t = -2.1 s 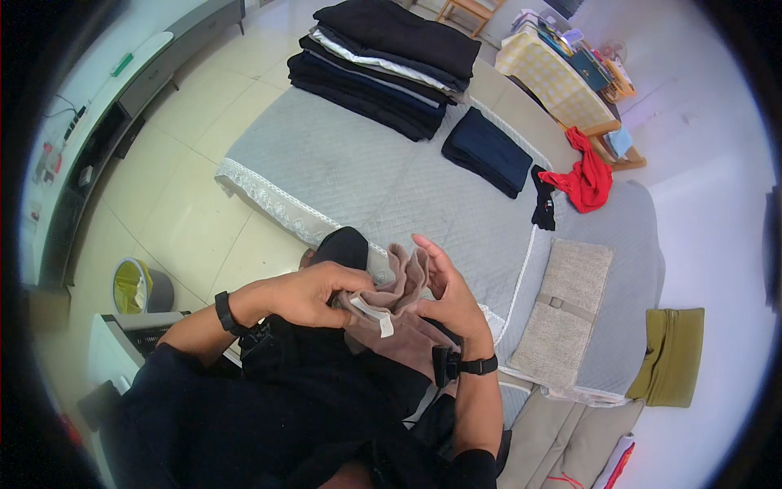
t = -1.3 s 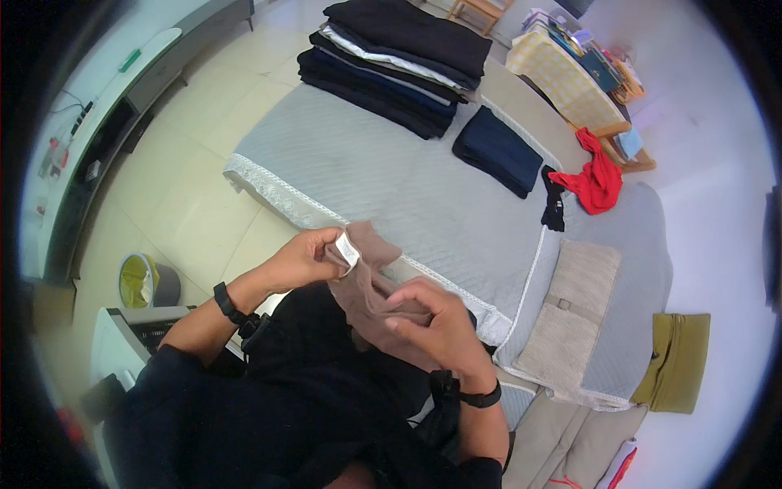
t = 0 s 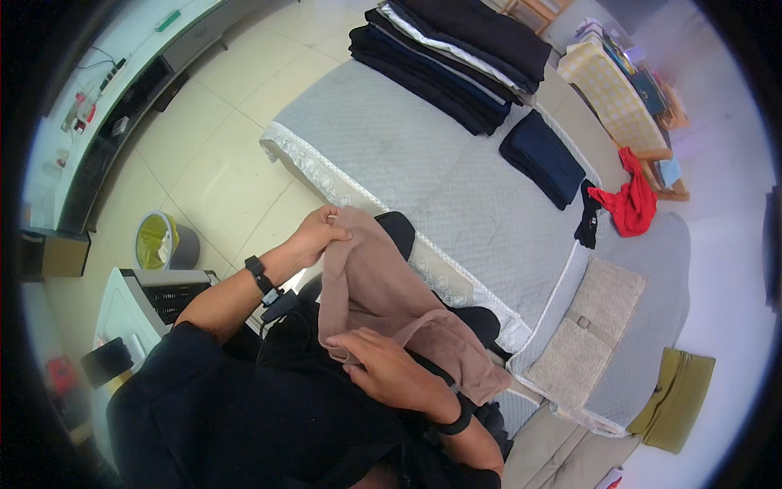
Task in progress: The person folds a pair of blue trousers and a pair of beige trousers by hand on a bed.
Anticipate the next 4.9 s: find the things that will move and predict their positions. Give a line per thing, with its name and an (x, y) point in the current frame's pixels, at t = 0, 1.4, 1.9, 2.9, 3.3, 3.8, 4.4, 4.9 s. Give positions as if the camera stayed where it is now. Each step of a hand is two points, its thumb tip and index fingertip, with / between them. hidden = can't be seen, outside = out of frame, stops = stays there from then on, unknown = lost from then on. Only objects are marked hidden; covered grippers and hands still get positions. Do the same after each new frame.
beige trousers: (391, 306) (387, 285) (390, 273) (438, 314) (447, 318) (571, 311) (704, 301) (758, 259)
left hand: (349, 234)/(351, 217) (344, 221)/(345, 201) (346, 221)/(355, 197) (370, 247)/(374, 227) (388, 217)/(386, 199) (533, 142)/(530, 119) unknown
right hand: (344, 366)/(329, 339) (398, 322)/(397, 301) (391, 333)/(391, 326) (519, 309)/(525, 307) (537, 344)/(545, 339) (688, 381)/(694, 374) unknown

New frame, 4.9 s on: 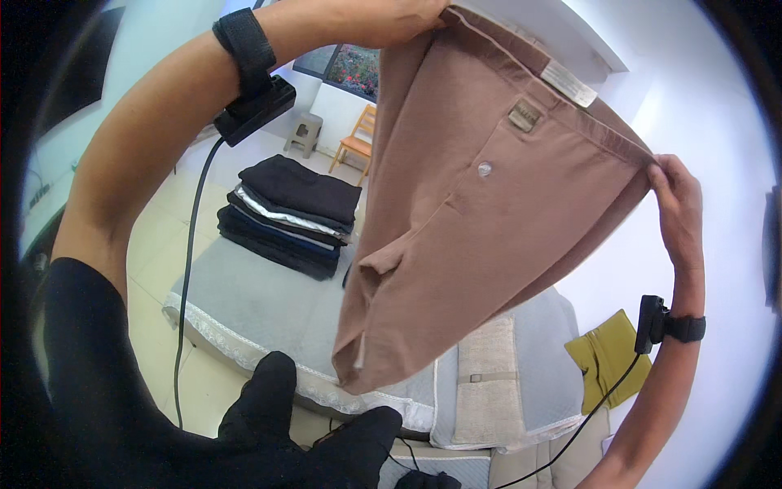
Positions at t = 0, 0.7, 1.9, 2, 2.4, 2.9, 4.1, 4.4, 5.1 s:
beige trousers: (458, 220) (432, 233) (403, 253) (401, 250) (401, 252) (396, 254) (421, 250) (404, 251) (416, 249)
left hand: (437, 23)/(428, 9) (402, 67)/(419, 54) (379, 113)/(366, 108) (379, 112)/(365, 107) (372, 108)/(357, 103) (370, 111)/(355, 107) (369, 111)/(349, 114) (364, 110)/(338, 113) (375, 111)/(354, 115)
right hand: (654, 163)/(648, 171) (606, 195)/(602, 204) (554, 262)/(558, 259) (553, 265)/(559, 263) (551, 288)/(548, 283) (530, 282)/(543, 284) (587, 225)/(586, 247) (559, 236)/(560, 234) (568, 227)/(575, 232)

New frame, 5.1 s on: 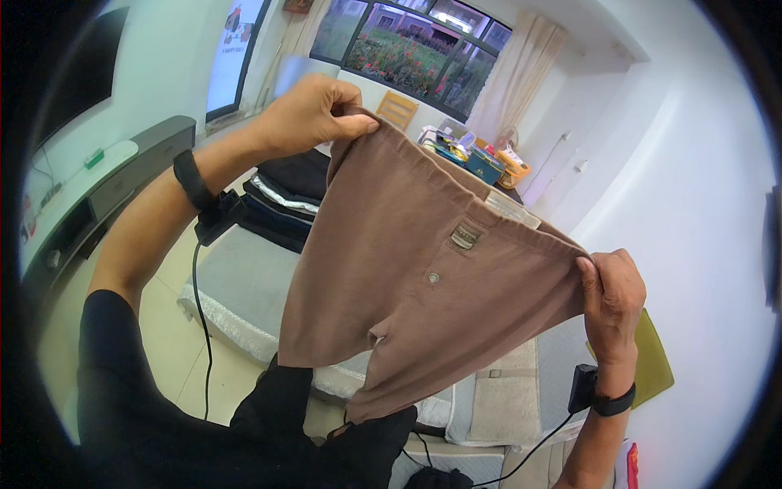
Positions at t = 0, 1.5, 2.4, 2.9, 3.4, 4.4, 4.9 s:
beige trousers: (413, 284) (417, 345) (413, 340) (410, 333) (432, 320) (426, 324) (418, 315)
left hand: (371, 125)/(348, 129) (554, 191)/(575, 168) (532, 231)/(543, 218) (508, 232)/(522, 215) (416, 306)/(440, 250) (414, 258)/(418, 246) (427, 227)/(435, 211)
right hand: (583, 261)/(590, 267) (566, 243)/(570, 233) (528, 248)/(530, 236) (507, 262)/(513, 254) (521, 255)/(527, 251) (526, 275)/(531, 272) (524, 278)/(534, 260)

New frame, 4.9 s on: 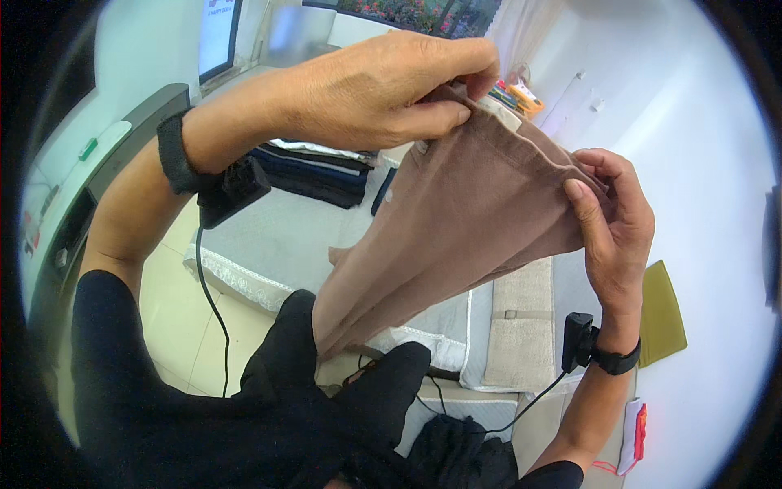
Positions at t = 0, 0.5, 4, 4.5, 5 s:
beige trousers: (446, 226) (426, 237) (442, 217) stops
left hand: (452, 113)/(461, 94) (461, 131)/(470, 113) unknown
right hand: (571, 181)/(580, 160) (532, 238)/(542, 213) (596, 97)/(598, 134) (593, 72)/(573, 99) (576, 55)/(570, 95)

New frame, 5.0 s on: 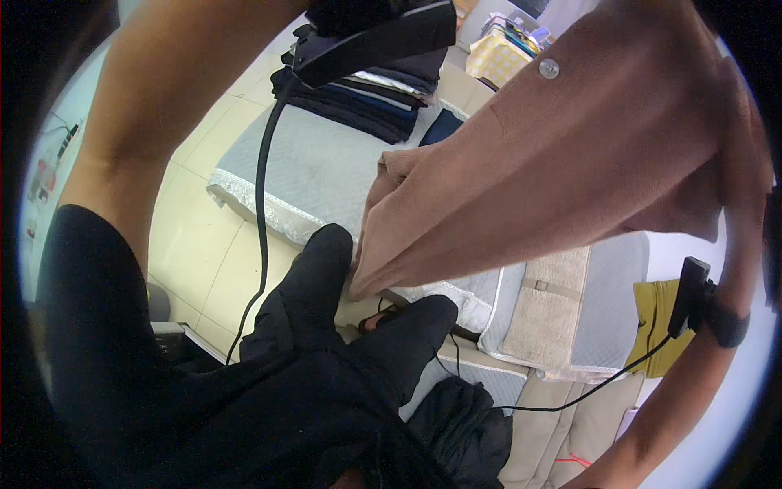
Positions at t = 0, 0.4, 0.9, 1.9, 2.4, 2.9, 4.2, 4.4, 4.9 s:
beige trousers: (544, 171) (546, 193) (552, 199) (555, 179) (553, 166) (530, 45) (425, 228) (418, 238) (395, 251)
left hand: (720, 98)/(687, 38) (685, 64)/(670, 21) (434, 160)/(426, 139) (458, 101)/(465, 92) (469, 79)/(470, 77) outside (437, 170)/(438, 169) (439, 181)/(440, 180) (442, 194)/(444, 193)

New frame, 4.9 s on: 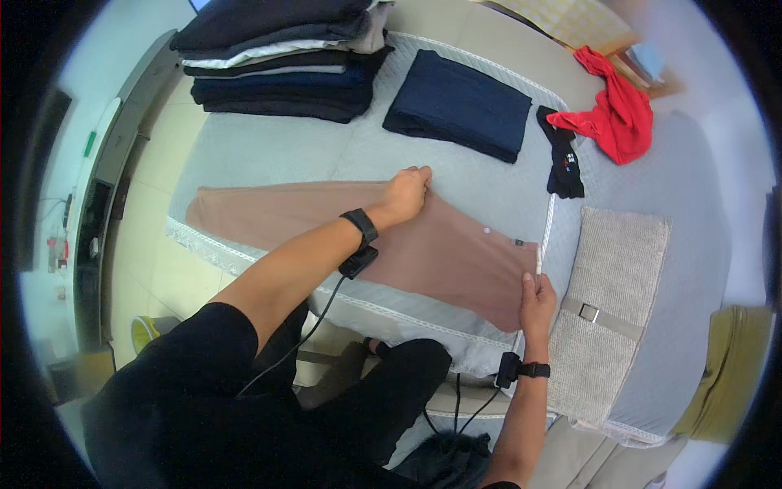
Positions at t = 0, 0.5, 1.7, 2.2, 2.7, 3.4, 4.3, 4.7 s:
beige trousers: (397, 247) (383, 251) (380, 245) (380, 245) (380, 245) (380, 245) (367, 233) (361, 233)
left hand: (420, 185)/(422, 182) (409, 220)/(415, 190) (361, 254)/(373, 222) (369, 253)/(379, 221) (371, 255)/(381, 222) (368, 254)/(377, 223) (201, 220)/(195, 217) (198, 228)/(197, 221)
right hand: (527, 275)/(528, 286) (512, 274)/(514, 276) (472, 263)/(491, 240) (468, 265)/(487, 241) (470, 284)/(493, 260) (400, 265)/(417, 236) (411, 264)/(431, 239) (413, 265)/(432, 239)

